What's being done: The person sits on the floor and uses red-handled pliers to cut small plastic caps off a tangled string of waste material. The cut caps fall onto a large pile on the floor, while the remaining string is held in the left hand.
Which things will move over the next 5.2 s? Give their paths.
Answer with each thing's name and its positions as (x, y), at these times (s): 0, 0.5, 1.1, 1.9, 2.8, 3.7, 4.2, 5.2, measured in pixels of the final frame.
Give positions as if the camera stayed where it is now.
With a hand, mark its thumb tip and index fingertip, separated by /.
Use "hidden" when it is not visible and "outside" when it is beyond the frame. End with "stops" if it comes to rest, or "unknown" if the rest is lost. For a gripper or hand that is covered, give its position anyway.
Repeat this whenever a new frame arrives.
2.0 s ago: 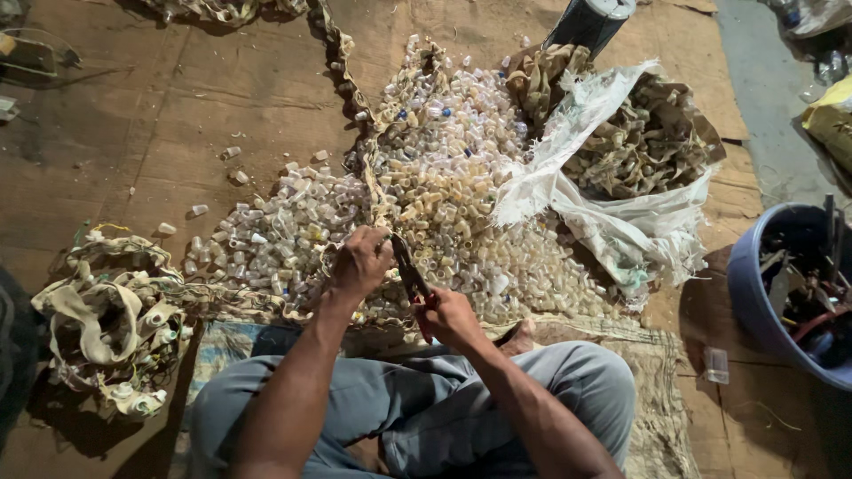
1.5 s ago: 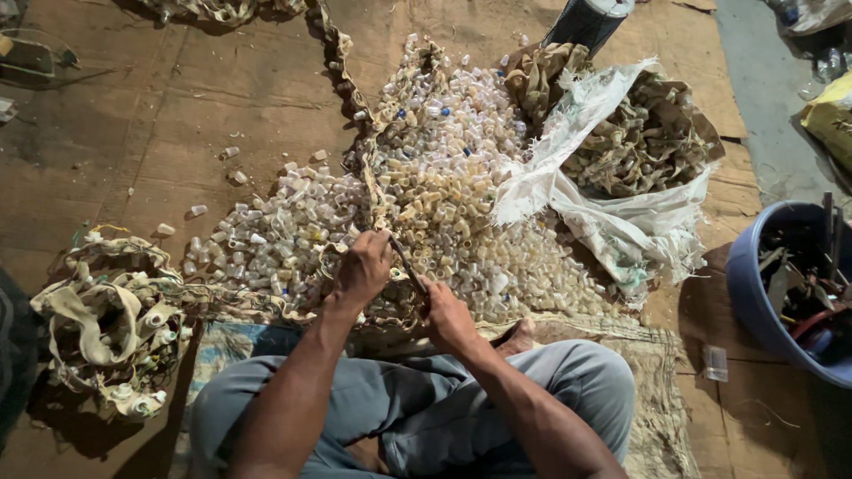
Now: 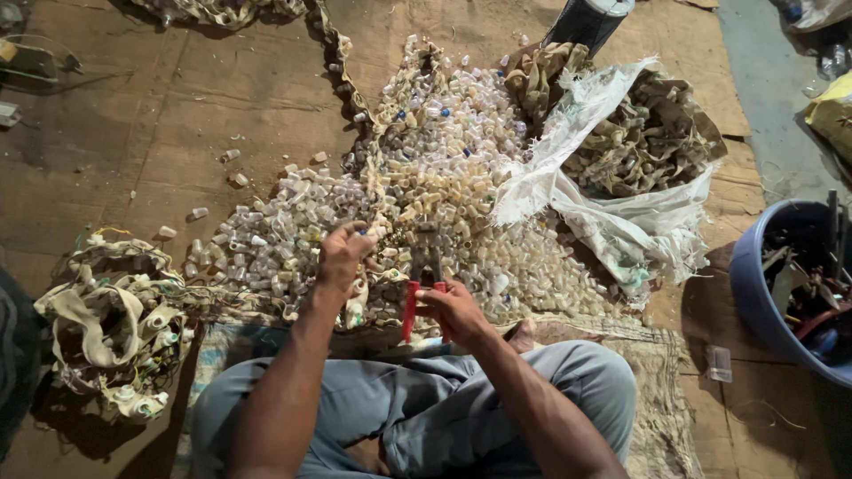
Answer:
red-handled pliers: (426, 279) (452, 249) (451, 246) (445, 261) (445, 278) (413, 287) (416, 295) (416, 277)
long tangled beige strip with plastic caps: (378, 206) (407, 215) (408, 222) (378, 213) (375, 210) (377, 210) (399, 213) (378, 210)
left hand: (374, 236)/(373, 224) (415, 276)/(403, 237) (423, 269)/(404, 247) (385, 244)/(379, 227) (371, 237)/(367, 223) (379, 244)/(382, 228) (374, 246)/(388, 232) (387, 250)/(380, 230)
right hand: (419, 289)/(413, 281) (429, 266)/(436, 260) (436, 259)/(438, 255) (438, 290)/(440, 265) (445, 286)/(440, 273) (418, 326)/(415, 314) (431, 334)/(417, 317) (411, 313)/(432, 315)

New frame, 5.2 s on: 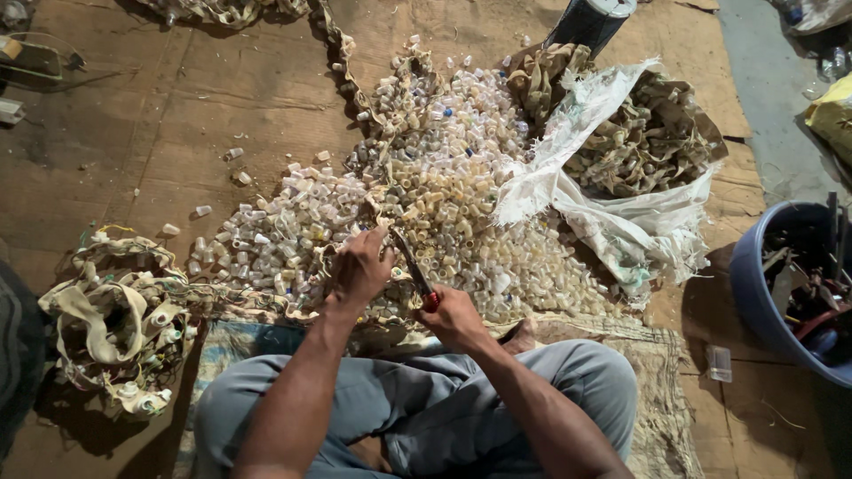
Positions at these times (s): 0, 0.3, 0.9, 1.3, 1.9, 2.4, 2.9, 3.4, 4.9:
red-handled pliers: (418, 275) (419, 274) (414, 285) (423, 285) (437, 261) (442, 242) (442, 251) (448, 250) (447, 264)
long tangled beige strip with plastic caps: (381, 209) (377, 210) (363, 214) (359, 210) (381, 211) (405, 218) (394, 217) (401, 218) (389, 217)
left hand: (389, 249)/(382, 229) (385, 245)/(377, 228) (328, 225)/(338, 236) (362, 236)/(355, 218) (382, 259)/(384, 242) (409, 291)/(403, 260) (410, 287)/(413, 271) (411, 278)/(391, 250) (407, 264)/(397, 246)
right hand: (412, 312)/(433, 314) (417, 302)/(436, 295) (411, 316)/(422, 318) (413, 305)/(422, 310) (427, 280)/(419, 272) (419, 264)/(433, 251) (421, 276)/(433, 254) (431, 266)/(440, 256) (445, 298)/(441, 270)

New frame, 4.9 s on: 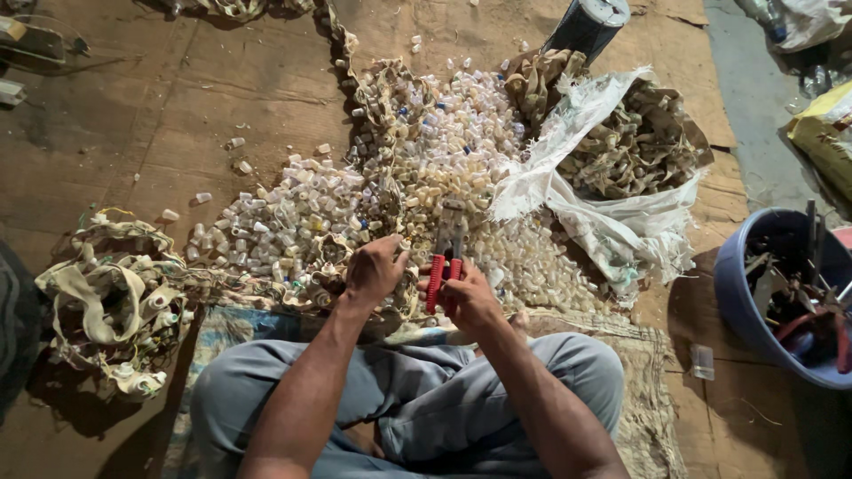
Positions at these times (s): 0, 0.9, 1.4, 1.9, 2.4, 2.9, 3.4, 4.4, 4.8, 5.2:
red-handled pliers: (447, 254) (424, 263) (444, 256) (430, 267) (431, 265) (422, 263) (430, 267) (459, 231) (448, 235) (456, 234)
long tangled beige strip with plastic caps: (391, 206) (394, 202) (389, 197) (387, 198) (389, 198) (388, 196) (374, 197) (418, 209) (410, 205) (408, 205)
left hand: (408, 253)/(399, 235) (395, 241)/(384, 231) (386, 229)/(374, 218) (370, 226)/(371, 208) (383, 233)/(385, 219) (377, 232)/(380, 216) (337, 216)/(335, 210) (415, 276)/(423, 265) (425, 276)/(420, 256) (419, 272)/(413, 255)
right hand: (444, 287)/(441, 260) (415, 273)/(415, 269) (432, 277)/(438, 257) (446, 296)/(436, 269) (445, 289)/(444, 275) (423, 282)/(438, 289) (421, 290)/(428, 306) (431, 256)/(437, 249) (427, 262)/(439, 247) (438, 255)/(457, 233)

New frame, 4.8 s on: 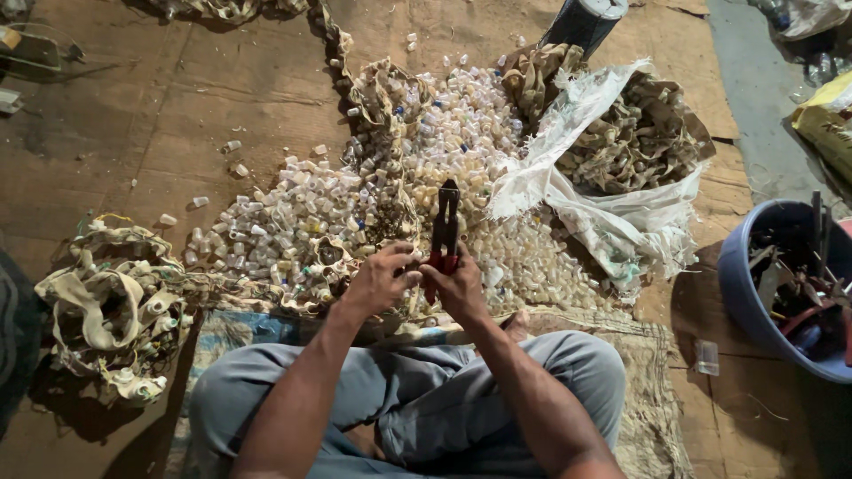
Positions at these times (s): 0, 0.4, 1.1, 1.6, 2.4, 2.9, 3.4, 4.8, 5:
red-handled pliers: (443, 237) (452, 235) (446, 254) (449, 246) (420, 269) (419, 269) (417, 271) (431, 257) (439, 253)
long tangled beige strip with plastic caps: (405, 208) (403, 208) (394, 201) (388, 204) (387, 199) (387, 199) (388, 200) stops
left hand: (421, 279)/(416, 259) (416, 274)/(409, 257) (396, 252)/(396, 235) (391, 249)/(392, 234) (380, 239)/(379, 224) (380, 244)/(383, 224) (379, 251)/(392, 229) (363, 245)/(369, 221) (381, 252)/(392, 246)
right hand: (424, 265)/(435, 249) (434, 257)/(453, 234) (432, 267)/(434, 272) (439, 273)/(429, 251) (442, 300)/(429, 261) (439, 296)/(427, 261) (438, 293)/(429, 263) (417, 295)/(413, 278) (432, 273)/(422, 261)

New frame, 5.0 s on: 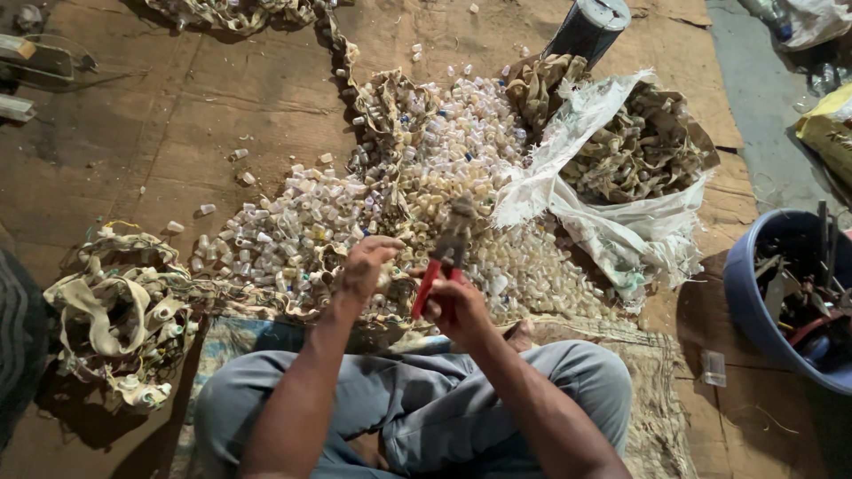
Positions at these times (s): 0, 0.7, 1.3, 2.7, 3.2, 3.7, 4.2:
red-handled pliers: (445, 257) (452, 240) (416, 273) (410, 283) (416, 280) (417, 277) (419, 274)
long tangled beige strip with plastic caps: (397, 209) (393, 207) (379, 204) (388, 203) (376, 202) (379, 202) (385, 204)
left hand: (387, 256)/(398, 250) (381, 246)/(379, 249) (357, 231)/(340, 238) (387, 234)/(384, 224) (380, 236)/(375, 226) (382, 237)/(377, 224) (384, 243)/(390, 227)
right hand: (438, 277)/(428, 265) (439, 278)/(442, 255) (432, 299)/(428, 261) (424, 320)/(405, 295) (430, 316)/(419, 268) (434, 311)/(424, 269) (440, 300)/(430, 266)

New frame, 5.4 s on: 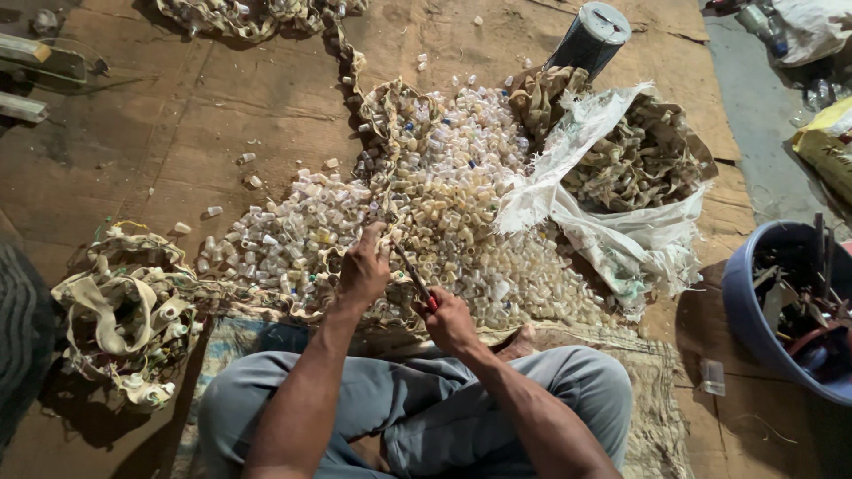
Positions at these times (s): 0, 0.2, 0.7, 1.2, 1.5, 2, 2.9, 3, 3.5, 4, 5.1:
red-handled pliers: (419, 282) (426, 276) (429, 278) (440, 267) (456, 250) (459, 248) (429, 275) (437, 268) (424, 271) (418, 278) (430, 275)
long tangled beige strip with plastic caps: (382, 205) (384, 206) (387, 205) (397, 211) (403, 217) (383, 214) (359, 213) (358, 213) (340, 209) (346, 213) (353, 207)
left hand: (388, 246)/(382, 219) (382, 246)/(378, 224) (378, 249)/(379, 231) (402, 256)/(397, 261) (420, 284)/(414, 284) (405, 265)/(390, 258) (397, 251)/(393, 251) (394, 248)/(391, 249) (369, 239)/(366, 237) (364, 241)/(367, 239) (389, 237)/(386, 233)
right hand: (417, 304)/(422, 302) (416, 296)/(424, 308) (420, 298)/(419, 296) (430, 285)/(427, 274) (434, 267)/(445, 257) (435, 273)/(448, 256) (436, 281)/(433, 273) (440, 274)/(436, 268) (423, 288)/(418, 274) (420, 292)/(414, 290) (451, 310)/(442, 298)

